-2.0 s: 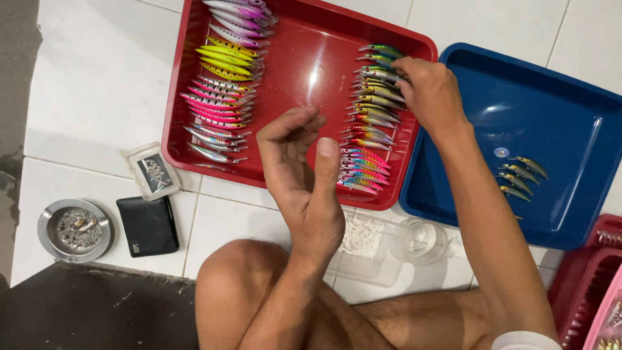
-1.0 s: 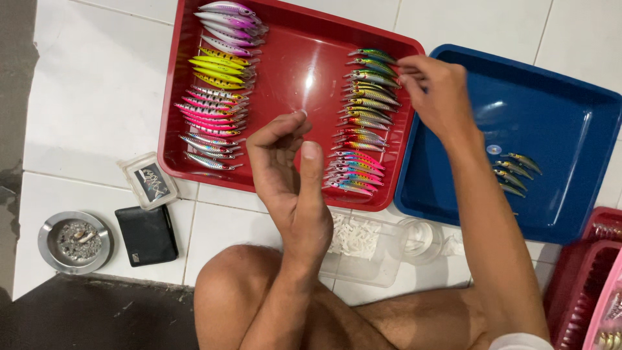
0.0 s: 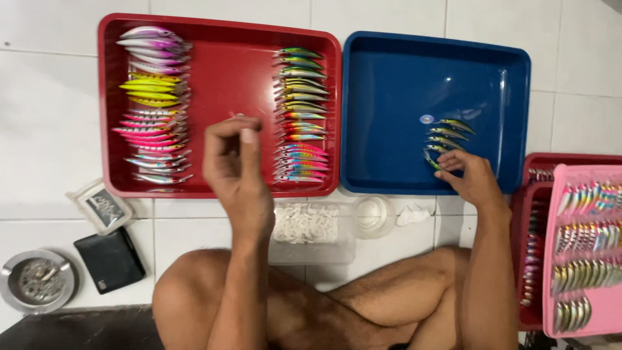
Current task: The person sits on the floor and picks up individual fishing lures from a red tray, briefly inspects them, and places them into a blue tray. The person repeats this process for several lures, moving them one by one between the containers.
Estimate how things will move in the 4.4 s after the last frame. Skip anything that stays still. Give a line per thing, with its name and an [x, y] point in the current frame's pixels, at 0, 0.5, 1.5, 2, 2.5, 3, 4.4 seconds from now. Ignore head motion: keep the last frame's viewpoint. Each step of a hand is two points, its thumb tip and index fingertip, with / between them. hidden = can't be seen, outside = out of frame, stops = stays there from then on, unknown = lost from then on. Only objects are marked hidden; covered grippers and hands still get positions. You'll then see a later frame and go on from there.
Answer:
green and silver fishing lure: [433, 162] [364, 208] [315, 215] [320, 220] [317, 220] [321, 234] [319, 235]
left hand: [248, 129]/[251, 127] [361, 191]/[367, 172] [320, 176]/[324, 183] [323, 186]/[320, 197] [328, 194]/[331, 200] [327, 200]/[323, 210] [333, 205]/[319, 216]
right hand: [437, 177]/[437, 162] [373, 196]/[361, 178] [317, 261]/[315, 257] [348, 282]/[329, 222] [350, 300]/[314, 249] [350, 283]/[329, 234] [349, 300]/[324, 260]

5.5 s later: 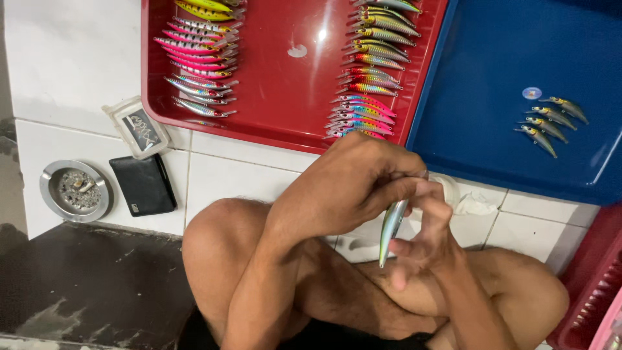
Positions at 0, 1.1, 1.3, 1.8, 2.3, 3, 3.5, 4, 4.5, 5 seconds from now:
green and silver fishing lure: [392, 226] [393, 210] [396, 199] [411, 156] outside outside outside stops
green and silver fishing lure: [539, 139] [539, 139] [539, 139] [539, 139] [539, 139] [539, 139] [539, 139] [544, 140] [526, 144] [413, 187]
left hand: [430, 185]/[409, 207] [433, 177]/[401, 195] [434, 165]/[397, 187] [430, 131]/[444, 118] [293, 56]/[274, 36] [314, 60]/[304, 50] [309, 61]/[306, 54] [337, 76]/[337, 63] [380, 88]/[378, 76] [450, 166]/[453, 159]
right hand: [401, 287]/[393, 249] [388, 285]/[367, 239] [391, 277]/[369, 221] [411, 168]/[416, 149] outside outside [501, 8]/outside [534, 153]/[549, 141] [519, 163]/[532, 160] [393, 207]/[392, 189]

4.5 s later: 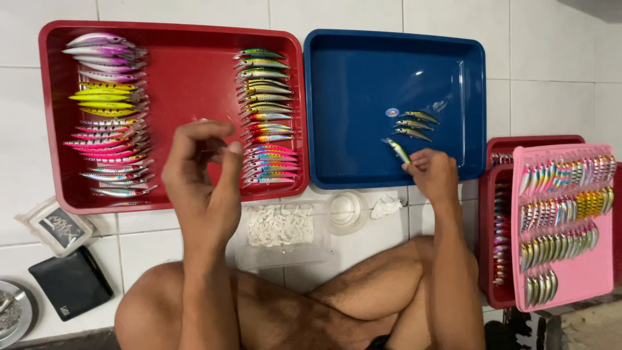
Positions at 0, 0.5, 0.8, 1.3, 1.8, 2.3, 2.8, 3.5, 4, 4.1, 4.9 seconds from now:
green and silver fishing lure: [398, 151] [303, 205] [306, 212] [304, 215] [301, 219] [293, 219] [291, 234] [285, 232] [285, 234] [288, 229] [293, 227]
left hand: [232, 141]/[228, 133] [311, 181]/[314, 175] [310, 178]/[313, 181] [311, 183]/[313, 191] [311, 186]/[313, 191] [307, 191]/[309, 196] [319, 204]/[313, 215] [305, 200]/[300, 212] [307, 199]/[303, 210] [307, 200]/[300, 212] [308, 193]/[302, 211]
right hand: [402, 166]/[410, 161] [301, 226]/[299, 212] [313, 270]/[298, 223] [313, 272]/[295, 226] [314, 273]/[293, 227] [324, 301]/[288, 257] [323, 285]/[295, 239] [316, 300]/[282, 252] [313, 291]/[284, 242] [313, 294]/[281, 250] [314, 277]/[289, 238]

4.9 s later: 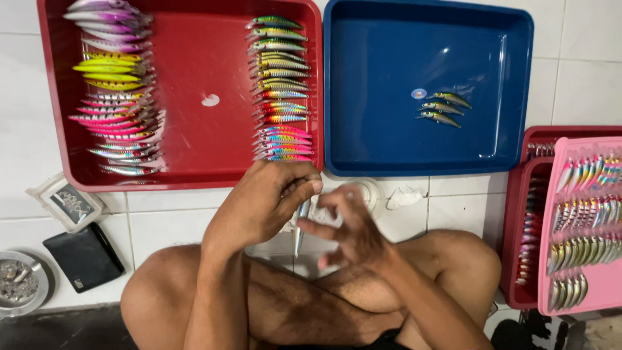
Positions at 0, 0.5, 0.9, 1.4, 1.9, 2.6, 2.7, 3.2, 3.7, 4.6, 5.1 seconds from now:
green and silver fishing lure: [302, 220] [301, 215] [298, 197] [311, 184] [327, 179] [345, 186] [346, 186] [324, 166] [273, 54] [237, 82] [269, 18]
left hand: [321, 182]/[313, 201] [318, 178]/[318, 191] [300, 154]/[306, 164] [308, 161]/[299, 163] [314, 162]/[320, 158] [317, 173]/[329, 157] [317, 174]/[329, 158] [304, 163]/[316, 145] [201, 120]/[159, 81] [181, 115]/[171, 90] [154, 120]/[113, 96]
right hand: [323, 271]/[298, 228] [323, 272]/[296, 230] [303, 228]/[313, 229] [333, 205]/[331, 185] [344, 202]/[364, 183] [363, 207]/[394, 192] [364, 207]/[393, 192] [348, 186]/[368, 152] [313, 62]/[333, 47] [272, 90]/[280, 75] [296, 22]/[294, 12]

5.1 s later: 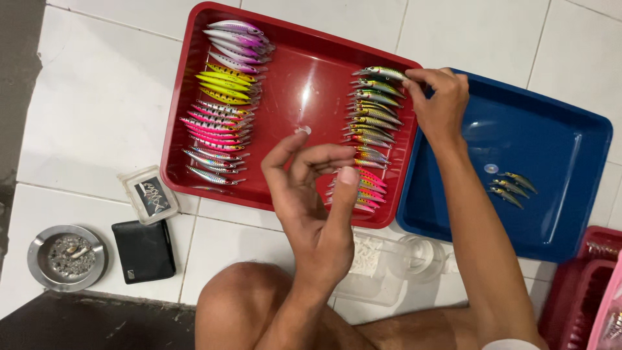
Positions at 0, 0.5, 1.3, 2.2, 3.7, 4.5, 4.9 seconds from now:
green and silver fishing lure: [506, 196] [506, 196] [506, 196] [393, 227] [381, 267] [379, 259] [379, 217]
left hand: [348, 171]/[306, 136] [354, 170]/[317, 139] [382, 175]/[349, 149] [433, 224]/[436, 216] [425, 248]/[428, 252] [412, 240]/[414, 242] [399, 188]/[405, 179]
right hand: [405, 80]/[407, 72] [398, 82]/[399, 73] [512, 211]/[523, 203] [393, 263]/[418, 231] [400, 339]/[380, 281] [383, 347]/[372, 280] [372, 288]/[368, 265]

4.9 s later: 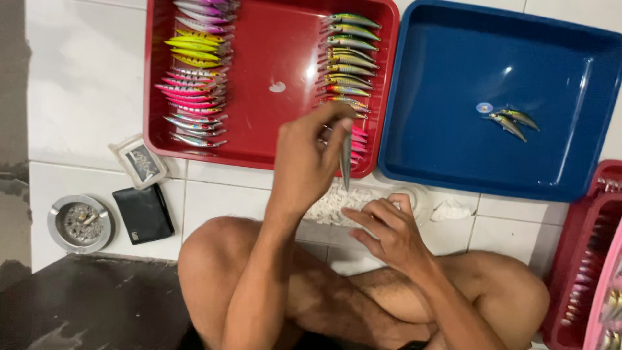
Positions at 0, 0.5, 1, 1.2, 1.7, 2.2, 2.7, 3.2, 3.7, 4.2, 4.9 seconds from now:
green and silver fishing lure: [345, 160] [350, 147] [350, 135] [343, 118] [352, 31] stops
green and silver fishing lure: [508, 125] [508, 125] [508, 125] [508, 125] [508, 125] [508, 125] [508, 125] [510, 126] [434, 129] [370, 186] [364, 202]
left hand: [352, 122]/[358, 113] [336, 110]/[342, 104] [325, 114]/[330, 102] [315, 103]/[320, 92] [300, 90]/[259, 59] [295, 90]/[253, 62] [295, 89]/[255, 61] [331, 98]/[307, 78] [375, 145]/[382, 119] [382, 144]/[384, 149] [381, 164]/[378, 175]
right hand: [348, 232]/[343, 212] [368, 213]/[361, 194] [354, 159]/[360, 131] [352, 140]/[357, 111] [375, 37]/[369, 22] [377, 43]/[370, 24] [388, 36]/[386, 18] [512, 139]/[526, 120] [432, 155]/[443, 135] [385, 240]/[398, 176] [381, 267]/[360, 207]

